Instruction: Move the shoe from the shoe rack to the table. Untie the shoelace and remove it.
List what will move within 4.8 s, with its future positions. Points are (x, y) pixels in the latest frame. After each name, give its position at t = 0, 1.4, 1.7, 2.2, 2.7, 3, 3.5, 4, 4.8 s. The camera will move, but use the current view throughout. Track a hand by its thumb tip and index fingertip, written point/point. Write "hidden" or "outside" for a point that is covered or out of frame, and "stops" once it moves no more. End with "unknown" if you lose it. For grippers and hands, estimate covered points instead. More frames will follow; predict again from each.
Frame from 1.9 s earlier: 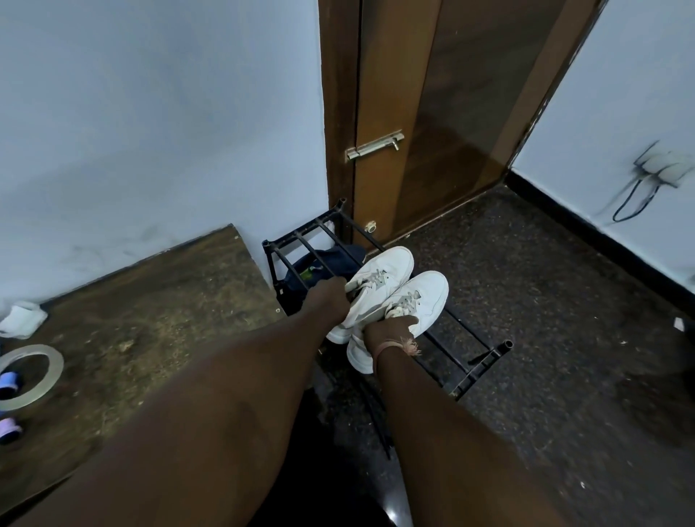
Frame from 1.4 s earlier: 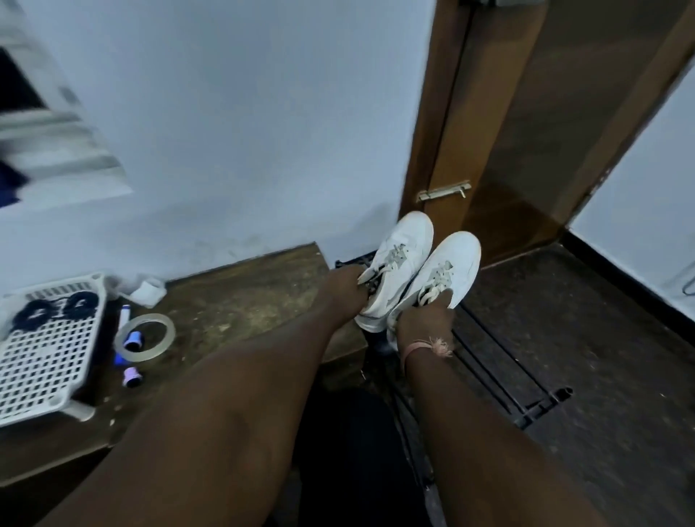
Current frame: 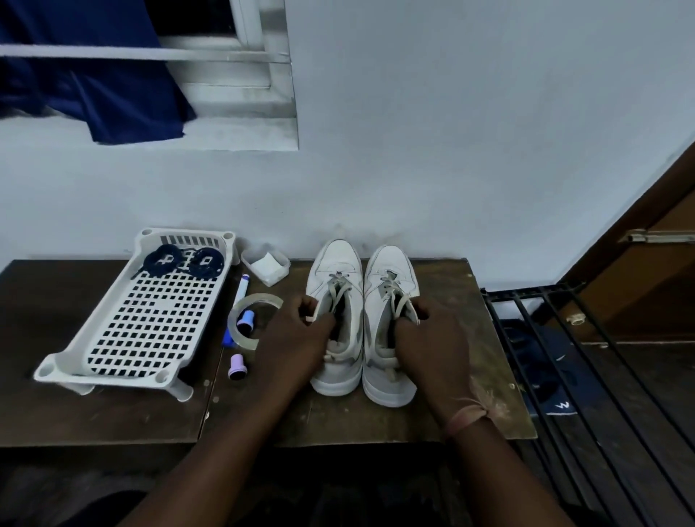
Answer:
white sneaker: (337, 315) (338, 314) (338, 312) (338, 314) (353, 332) (360, 342) stops
white sneaker: (388, 321) (451, 317) (457, 313) (459, 313) (468, 311) stops
beige shoelace: (338, 287) (337, 282) (339, 280) (338, 280) (358, 302) (365, 308) (382, 295) (343, 299) (361, 304)
left hand: (330, 313)/(323, 311) (340, 305)/(341, 283) (343, 300)/(342, 278) (338, 301)/(340, 278) (355, 327)/(368, 286) (365, 315)/(371, 288) (358, 301)/(355, 302) (269, 235)/(273, 256) (371, 302)/(346, 299)
right hand: (405, 323)/(393, 317) (479, 309)/(461, 302) (491, 308)/(477, 302) (478, 295)/(477, 271) (374, 321)/(351, 293) (363, 314)/(360, 299) (423, 252)/(410, 276) (404, 277)/(402, 275) (370, 314)/(376, 314)

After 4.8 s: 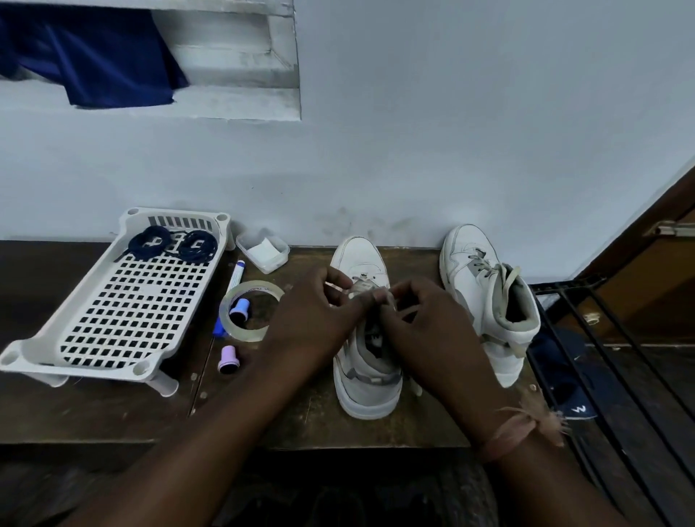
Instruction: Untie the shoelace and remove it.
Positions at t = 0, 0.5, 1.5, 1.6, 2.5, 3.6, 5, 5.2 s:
beige shoelace: (369, 289) (363, 291) (367, 276) (345, 282) (378, 289) (324, 289) (354, 293) (356, 288)
left hand: (381, 287)/(352, 283) (336, 298)/(350, 275) (339, 249)/(351, 252) (300, 240)/(311, 234) (382, 297)/(370, 295) (250, 207)/(254, 219) (336, 290)/(335, 305) (335, 289)/(336, 300)
right hand: (379, 300)/(386, 301) (390, 297)/(390, 300) (389, 287)/(385, 292) (390, 287)/(385, 293) (387, 286)/(379, 291) (386, 281)/(381, 281) (378, 306)/(357, 298) (353, 300)/(359, 302)

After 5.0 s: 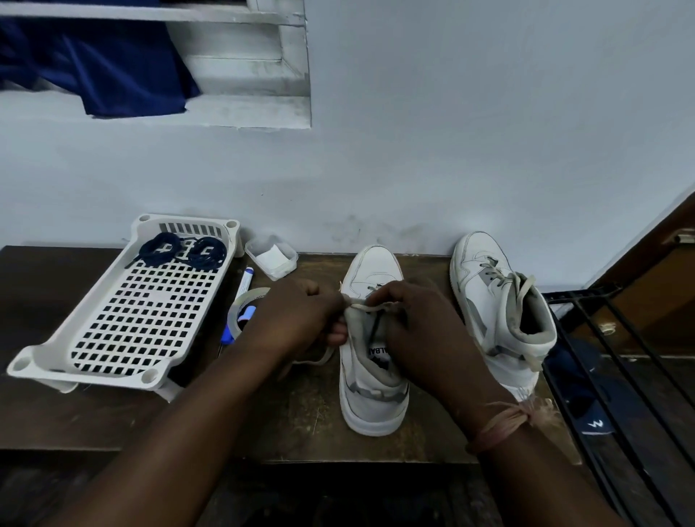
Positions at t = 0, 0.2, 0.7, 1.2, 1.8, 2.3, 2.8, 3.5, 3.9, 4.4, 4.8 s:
beige shoelace: (363, 303) (366, 298) (365, 300) (366, 299) (368, 298) (368, 295) (372, 295) (393, 306) (367, 299) (354, 287) (389, 301)
left hand: (345, 300)/(343, 314) (344, 299)/(344, 310) (347, 297)/(349, 302) (347, 297)/(348, 304) (347, 297)/(346, 304) (344, 296)/(346, 304) (386, 294)/(364, 306) (384, 308)/(392, 295) (342, 274)/(346, 267) (325, 231)/(335, 246) (391, 301)/(385, 302)
right hand: (388, 317)/(366, 308) (362, 311)/(368, 312) (368, 305)/(370, 305) (370, 301)/(368, 295) (377, 286)/(381, 294) (370, 288)/(376, 297) (391, 304)/(392, 290) (398, 309)/(396, 307) (400, 311)/(393, 306) stops

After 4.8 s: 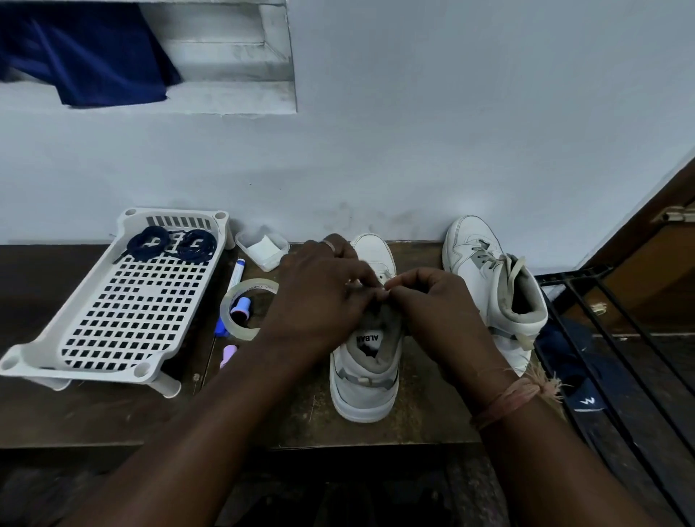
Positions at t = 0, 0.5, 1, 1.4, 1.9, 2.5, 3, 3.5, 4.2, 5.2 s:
beige shoelace: (381, 286) (322, 293) (371, 284) (360, 281) (361, 282) (366, 278) (362, 281) (375, 276) (380, 281) (364, 275)
left hand: (383, 286)/(378, 287) (281, 215)/(285, 235) (337, 290)/(339, 293) (334, 293)/(342, 293) (336, 291)/(345, 294) (339, 287)/(348, 293) (341, 288)/(343, 298) (370, 268)/(354, 288) (367, 293)/(384, 279) (338, 242)/(343, 246)
right hand: (392, 293)/(382, 292) (385, 293)/(372, 287) (403, 275)/(407, 285) (353, 297)/(362, 301) (361, 292)/(360, 294) (369, 288)/(370, 291) (358, 293)/(362, 301) (375, 287)/(385, 270) (392, 297)/(387, 305) (390, 296)/(388, 302)

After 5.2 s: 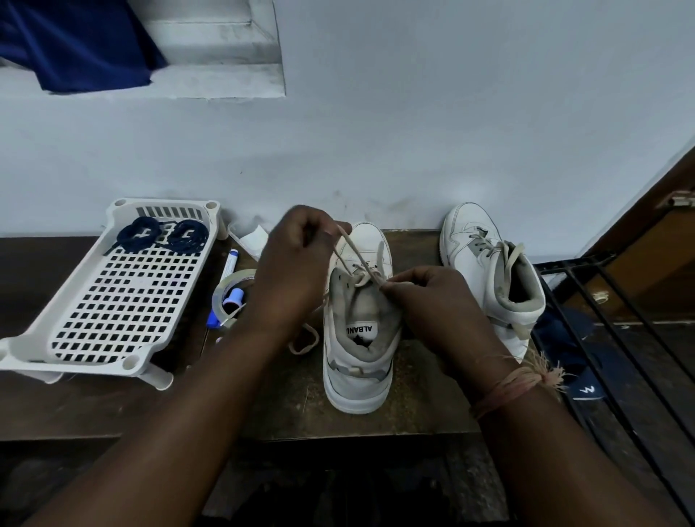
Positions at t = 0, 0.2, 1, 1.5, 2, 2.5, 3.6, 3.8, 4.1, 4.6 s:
beige shoelace: (356, 264) (357, 277) (334, 283) (359, 271) (305, 296) (354, 276) (366, 274) (348, 283) (376, 260) (351, 270)
left hand: (329, 230)/(334, 235) (346, 243)/(346, 244) (298, 212)/(302, 228) (351, 239)/(355, 261) (235, 198)/(246, 216) (342, 278)/(331, 280) (318, 288)/(338, 281) stops
right hand: (384, 285)/(381, 292) (385, 285)/(380, 291) (388, 283)/(380, 288) (380, 280)/(376, 277) (379, 282)/(365, 271) (379, 292)/(359, 279) (400, 256)/(397, 255) (351, 281)/(353, 283) (424, 209)/(409, 223) (348, 258)/(357, 274)

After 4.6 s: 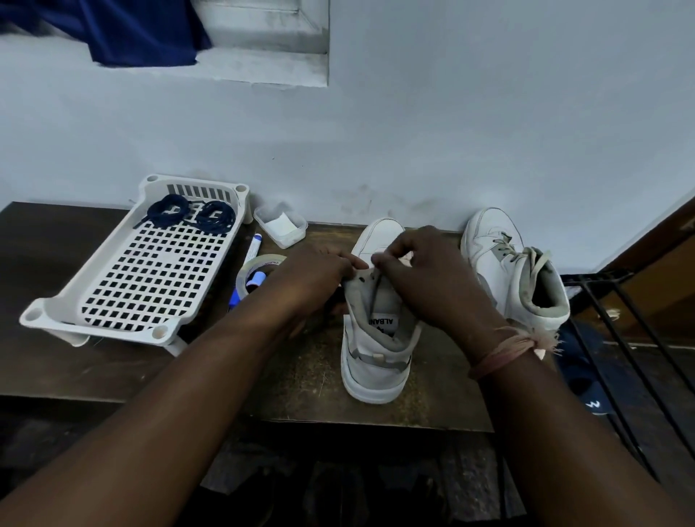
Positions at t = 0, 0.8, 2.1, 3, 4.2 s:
beige shoelace: (379, 262) (402, 256) (401, 268) (397, 271) (396, 272)
left hand: (344, 276)/(367, 273) (345, 276)/(368, 278) (383, 279)/(404, 265) (392, 269)/(390, 263) (395, 273)/(389, 265)
right hand: (377, 251)/(385, 267) (438, 205)/(439, 238) (403, 275)/(408, 284) stops

